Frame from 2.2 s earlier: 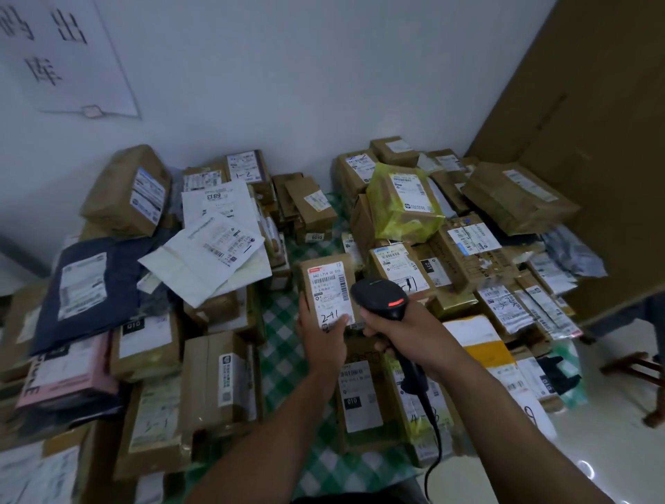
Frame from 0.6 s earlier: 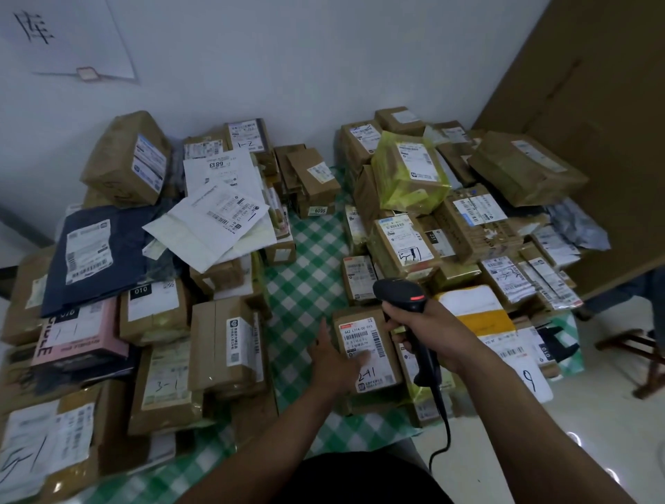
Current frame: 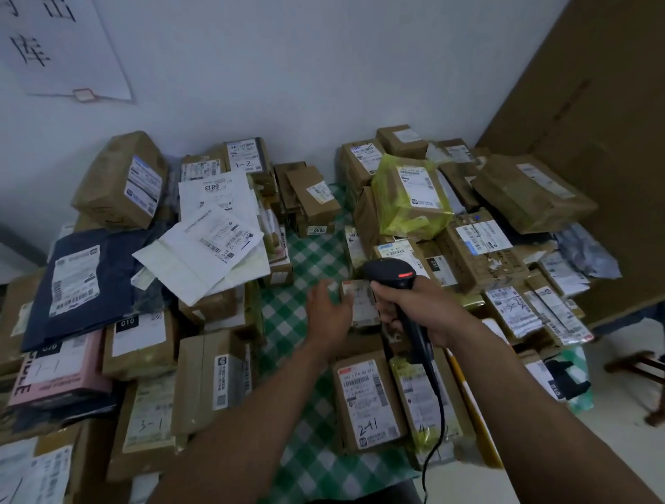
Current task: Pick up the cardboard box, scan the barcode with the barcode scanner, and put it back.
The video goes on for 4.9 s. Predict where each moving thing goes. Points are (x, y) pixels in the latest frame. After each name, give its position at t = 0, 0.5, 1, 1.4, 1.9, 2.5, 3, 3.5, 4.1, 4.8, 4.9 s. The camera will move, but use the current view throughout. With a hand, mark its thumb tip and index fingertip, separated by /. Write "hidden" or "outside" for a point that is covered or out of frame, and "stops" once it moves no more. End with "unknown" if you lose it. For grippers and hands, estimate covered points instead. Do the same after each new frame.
black handheld barcode scanner: (392, 275) (385, 249) (389, 245) (396, 257) (393, 295) (369, 311) (402, 297) (397, 297) (394, 270) (383, 243) (383, 243)
flat brown box with small label: (313, 192) (313, 192) (318, 197) (334, 230) (332, 249) (322, 273) (332, 284) (353, 309) (361, 321) stops
left hand: (350, 290)/(333, 282) (330, 213)/(302, 206) (321, 219)/(307, 206) (324, 266)/(309, 246) (292, 242)/(303, 224) (281, 266)/(293, 247) (302, 295)/(301, 273) (333, 329)/(340, 316) (341, 291)/(337, 285) (318, 207)/(304, 194) (320, 210)/(307, 197)
right hand: (371, 284)/(372, 294) (369, 255)/(369, 263) (371, 251)/(372, 256) (377, 269)/(377, 273) (373, 312)/(372, 303) (350, 331)/(357, 332) (381, 314)/(384, 320) (377, 310)/(380, 319) (377, 281)/(377, 286) (370, 251)/(372, 260) (369, 250)/(373, 260)

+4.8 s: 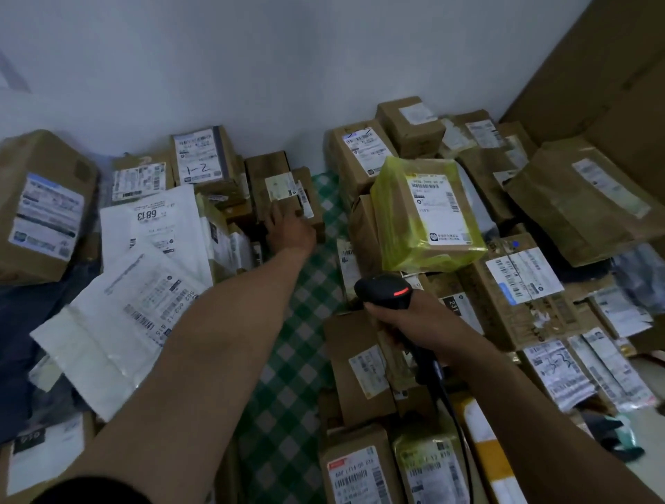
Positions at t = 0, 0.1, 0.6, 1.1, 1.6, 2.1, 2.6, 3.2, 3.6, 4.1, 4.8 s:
black handheld barcode scanner: (387, 293) (386, 292) (387, 291) (385, 290) (383, 290) (394, 291) (445, 437) outside outside (412, 457) (402, 359)
long taped brown box with small label: (273, 186) (273, 186) (291, 196) (294, 199) (301, 211) (313, 217) (332, 297) (318, 360) (317, 356) (330, 382) (356, 369)
left hand: (302, 220)/(283, 202) (304, 224)/(288, 205) (316, 221)/(279, 205) (309, 214)/(285, 222) (311, 251)/(295, 244) (305, 264)/(285, 241) (274, 361)/(267, 318) (246, 415)/(252, 369) (250, 414)/(255, 369) (305, 426)/(310, 399) (329, 362)/(335, 377)
right hand: (368, 307)/(372, 316) (368, 305)/(372, 316) (370, 303)/(376, 319) (367, 304)/(374, 322) (364, 304)/(370, 318) (371, 306)/(371, 304) (406, 466)/(408, 425) outside outside (386, 491)/(384, 466) (377, 380)/(381, 369)

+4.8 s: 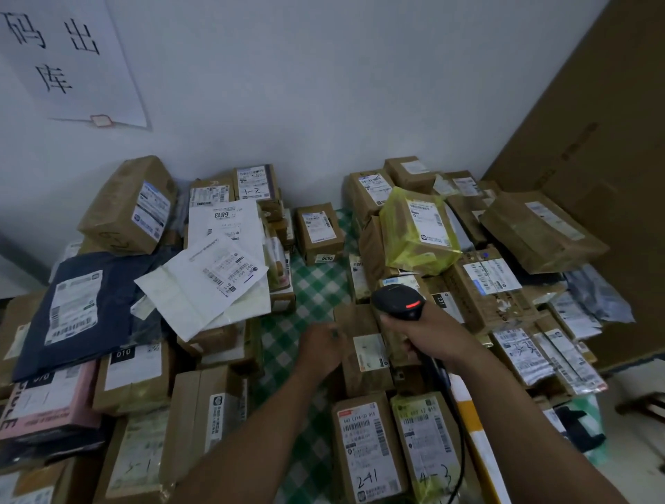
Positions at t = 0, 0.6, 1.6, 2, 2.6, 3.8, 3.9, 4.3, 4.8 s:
black handheld barcode scanner: (399, 303) (388, 284) (388, 281) (392, 280) (393, 279) (405, 269) (411, 264) (427, 289) (440, 302)
brown box with blue-topped white label: (319, 230) (319, 230) (319, 230) (319, 230) (339, 218) (326, 220) (329, 231) (359, 286) (356, 295)
left hand: (342, 334)/(347, 346) (327, 243)/(298, 242) (323, 263)/(318, 256) (343, 232)/(321, 238) (337, 229)/(329, 241) (322, 254)/(311, 243) (322, 268)/(310, 254) (343, 324)/(329, 302) (346, 337)/(309, 296)
right hand: (381, 318)/(384, 312) (374, 292)/(379, 305) (374, 289)/(374, 294) (379, 289)/(379, 291) (380, 285)/(378, 284) (387, 275)/(386, 270) (391, 270)/(394, 261) (388, 308)/(404, 278) (402, 323)/(418, 296)

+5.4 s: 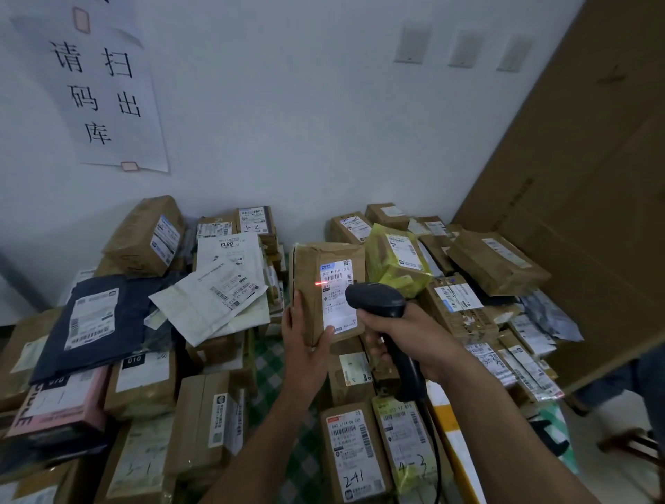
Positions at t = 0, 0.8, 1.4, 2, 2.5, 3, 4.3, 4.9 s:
black handheld barcode scanner: (378, 302) (381, 286) (357, 275) (366, 275) (382, 338) (335, 403) outside outside
brown box with blue-topped white label: (331, 292) (317, 248) (321, 254) (324, 259) stops
small taped cardboard box: (201, 422) (201, 422) (201, 422) (201, 422) (201, 422) (201, 422) (232, 464) (229, 455)
left hand: (335, 321)/(296, 287) (322, 269)/(292, 246) (319, 261)/(312, 259) (324, 263)/(323, 255) (337, 323)/(338, 313) (268, 430)/(252, 405) outside/(199, 487) (223, 496)/(204, 462)
right hand: (358, 313)/(359, 320) (365, 292)/(365, 291) (346, 281)/(349, 279) (353, 281)/(353, 285) (366, 351)/(365, 354) (317, 424)/(317, 414) outside outside

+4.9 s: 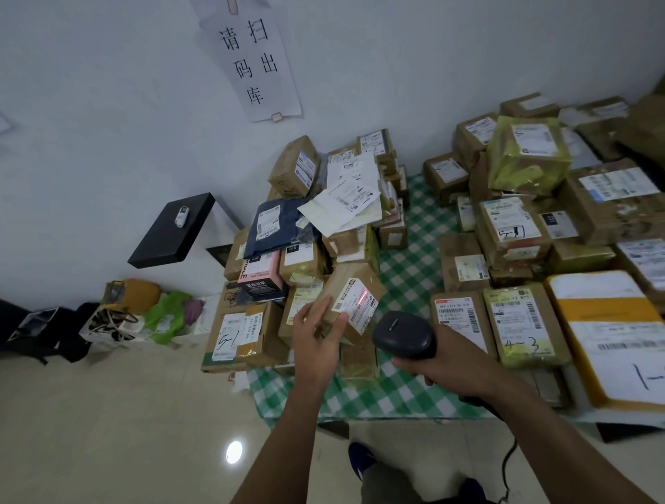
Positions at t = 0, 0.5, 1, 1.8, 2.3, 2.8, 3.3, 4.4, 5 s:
black handheld barcode scanner: (405, 337) (424, 332) (529, 320) (513, 296) (486, 312) (431, 318) (435, 318) (421, 334) (438, 328)
small taped cardboard box: (351, 301) (368, 300) (464, 275) (469, 248) stops
small box marked 4-2: hidden (357, 292) (357, 292) (357, 292) (357, 292) (350, 294) (375, 299) (358, 296) (378, 296)
left hand: (344, 314)/(333, 295) (359, 313)/(345, 293) (447, 287)/(448, 280) (462, 252)/(463, 265) (452, 330)/(456, 319) (357, 315)/(338, 302) (380, 318)/(362, 308) (354, 314)/(340, 286) (368, 316)/(361, 292)
right hand: (394, 361)/(392, 336) (412, 357)/(409, 332) (501, 329)/(506, 329) (488, 304)/(491, 305) (464, 320)/(466, 319) (414, 332)/(417, 330) (418, 333)/(423, 336) (406, 358)/(409, 340) (423, 350)/(425, 336)

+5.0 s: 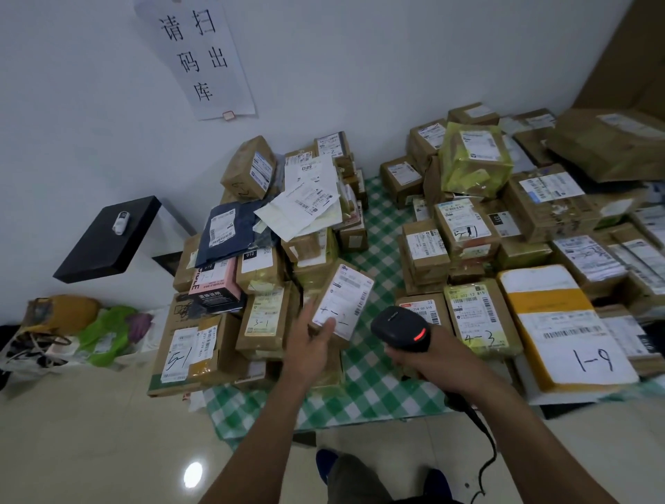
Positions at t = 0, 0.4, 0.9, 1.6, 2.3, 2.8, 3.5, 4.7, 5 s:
black handheld barcode scanner: (402, 330) (469, 321) (435, 321) (353, 327) (375, 315) (404, 307) (384, 312) (420, 332) (408, 333)
small box marked 4-2: (342, 301) (421, 301) stops
yellow-taped box marked 3-1: (267, 320) (267, 320) (267, 320) (270, 318) (326, 320) (347, 316) (333, 305) (373, 331) (375, 337)
left hand: (332, 322)/(324, 297) (414, 315)/(409, 301) (392, 316)/(385, 319) (288, 336)/(245, 320) (359, 360)/(296, 336) (341, 354)/(307, 307) (346, 338)/(298, 298) (370, 343)/(362, 319) (363, 350)/(354, 331)
right hand: (389, 353)/(390, 339) (446, 331)/(449, 333) (413, 334)/(418, 333) (339, 347)/(343, 344) (351, 326)/(363, 316) (372, 336)/(380, 311) (364, 327)/(371, 339) (400, 346)/(403, 344) (389, 348)/(393, 349)

